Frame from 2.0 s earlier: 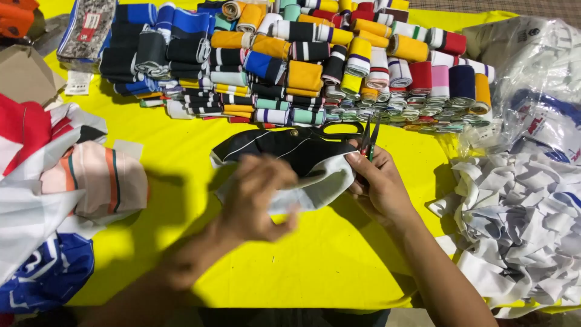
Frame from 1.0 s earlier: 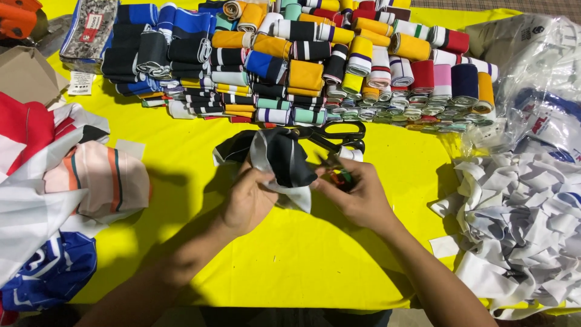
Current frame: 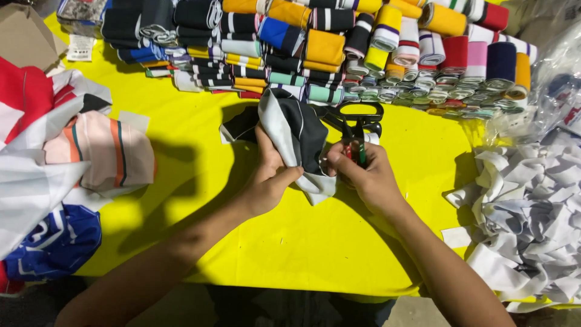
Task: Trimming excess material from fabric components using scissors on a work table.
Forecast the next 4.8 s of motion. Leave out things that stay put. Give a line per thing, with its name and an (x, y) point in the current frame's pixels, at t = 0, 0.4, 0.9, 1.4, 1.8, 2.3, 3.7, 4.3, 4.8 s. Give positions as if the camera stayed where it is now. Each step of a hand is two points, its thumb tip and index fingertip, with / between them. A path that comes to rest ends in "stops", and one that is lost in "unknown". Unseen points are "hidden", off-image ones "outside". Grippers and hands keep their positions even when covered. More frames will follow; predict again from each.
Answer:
black and white fabric piece: (292, 136) (301, 140) (314, 125) (317, 125) (320, 124) (323, 126) (308, 131) (326, 139) (324, 132)
small thread snips with red and green handles: (354, 147) (348, 149) (372, 139) (370, 137) (378, 135) (381, 135) (368, 157) (391, 136) (387, 129)
left hand: (303, 173)/(282, 122) (322, 172)/(301, 125) (339, 167)/(305, 105) (316, 162)/(303, 116) (302, 158)/(298, 118) (320, 172)/(317, 120) (313, 162)/(281, 96) (329, 182)/(302, 112) (337, 183)/(312, 111)
right hand: (329, 155)/(326, 159) (325, 158)/(327, 158) (355, 141)/(353, 145) (354, 140)/(350, 142) (366, 133)/(359, 132) (368, 135)/(362, 132) (334, 150)/(335, 154) (382, 132)/(373, 139) (372, 130)/(364, 137)

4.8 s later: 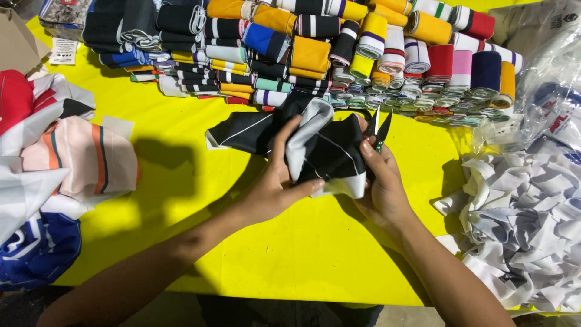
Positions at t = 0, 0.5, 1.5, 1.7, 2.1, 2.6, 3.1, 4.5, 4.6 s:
black and white fabric piece: (313, 141) (306, 136) (309, 138) (310, 141) (309, 146) (305, 141) (304, 139) (290, 133) (289, 135)
small thread snips with red and green handles: (377, 138) (379, 137) (379, 138) (376, 139) (375, 139) (381, 134) (382, 134) (320, 176) (321, 178)
left hand: (327, 193)/(302, 119) (311, 170)/(296, 125) (315, 191)/(334, 170) (318, 189)/(326, 162) (330, 215)/(343, 181) (325, 199)/(329, 166) (325, 198)/(331, 179) (313, 179)/(311, 149) (311, 179)/(309, 148)
right hand: (362, 140)/(353, 145) (363, 140)/(357, 133) (373, 149)/(360, 116) (368, 154)/(357, 120) (365, 154)/(356, 128) (358, 144)/(359, 118) (356, 138)/(357, 113) (329, 179)/(324, 207) (329, 179)/(323, 206)

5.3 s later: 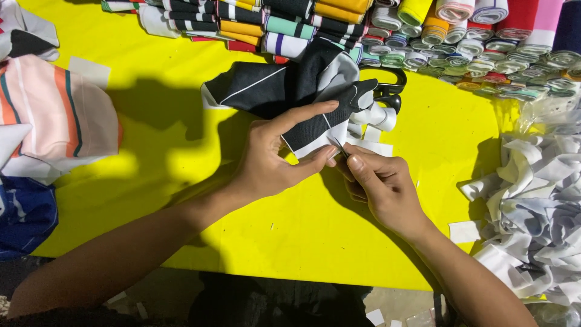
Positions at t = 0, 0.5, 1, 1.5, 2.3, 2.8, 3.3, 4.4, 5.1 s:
left hand: (334, 157)/(339, 113) (333, 156)/(338, 113) (335, 158)/(343, 116) (335, 161)/(346, 118) (337, 164)/(348, 115) (337, 165)/(346, 112) (337, 168)/(347, 113) (338, 173)/(344, 107) (341, 176)/(347, 108)
right hand: (350, 156)/(339, 187) (350, 157)/(336, 186) (352, 158)/(333, 182) (351, 157)/(332, 178) (351, 159)/(329, 176) (350, 159)/(326, 171) (349, 157)/(324, 172) (355, 157)/(329, 172) (358, 158)/(333, 166)

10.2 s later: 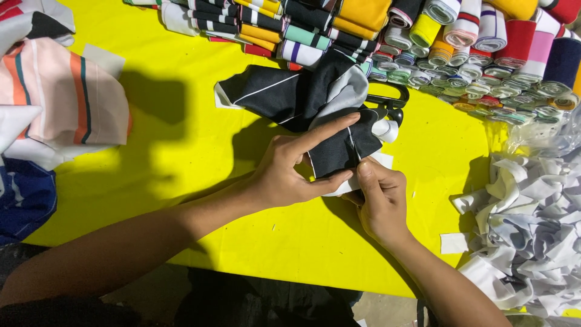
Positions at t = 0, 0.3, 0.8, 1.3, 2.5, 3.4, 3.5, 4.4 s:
left hand: (349, 175)/(356, 116) (351, 178)/(358, 119) (350, 178)/(358, 116) (347, 156)/(349, 111) (347, 166)/(352, 117) (348, 171)/(354, 121) stops
right hand: (364, 166)/(342, 179) (367, 168)/(346, 177) (365, 171)/(344, 175) (363, 166)/(340, 165) (364, 166)/(342, 180) (366, 168)/(346, 175) stops

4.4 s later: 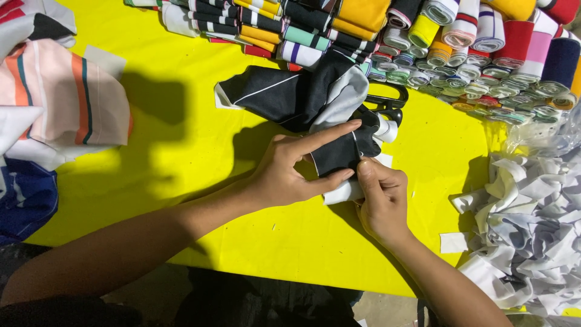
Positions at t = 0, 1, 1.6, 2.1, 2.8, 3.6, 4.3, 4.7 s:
left hand: (349, 173)/(358, 125) (343, 162)/(353, 113) (346, 168)/(351, 111) (346, 169)/(356, 119) (350, 169)/(361, 119) (352, 171)/(365, 118) (352, 172)/(363, 117) (344, 152)/(347, 111)
right hand: (365, 166)/(344, 173) (357, 164)/(339, 187) (358, 163)/(342, 189) (359, 162)/(339, 186) (359, 164)/(341, 187) (360, 167)/(339, 180) (361, 165)/(340, 184) (358, 161)/(346, 194)

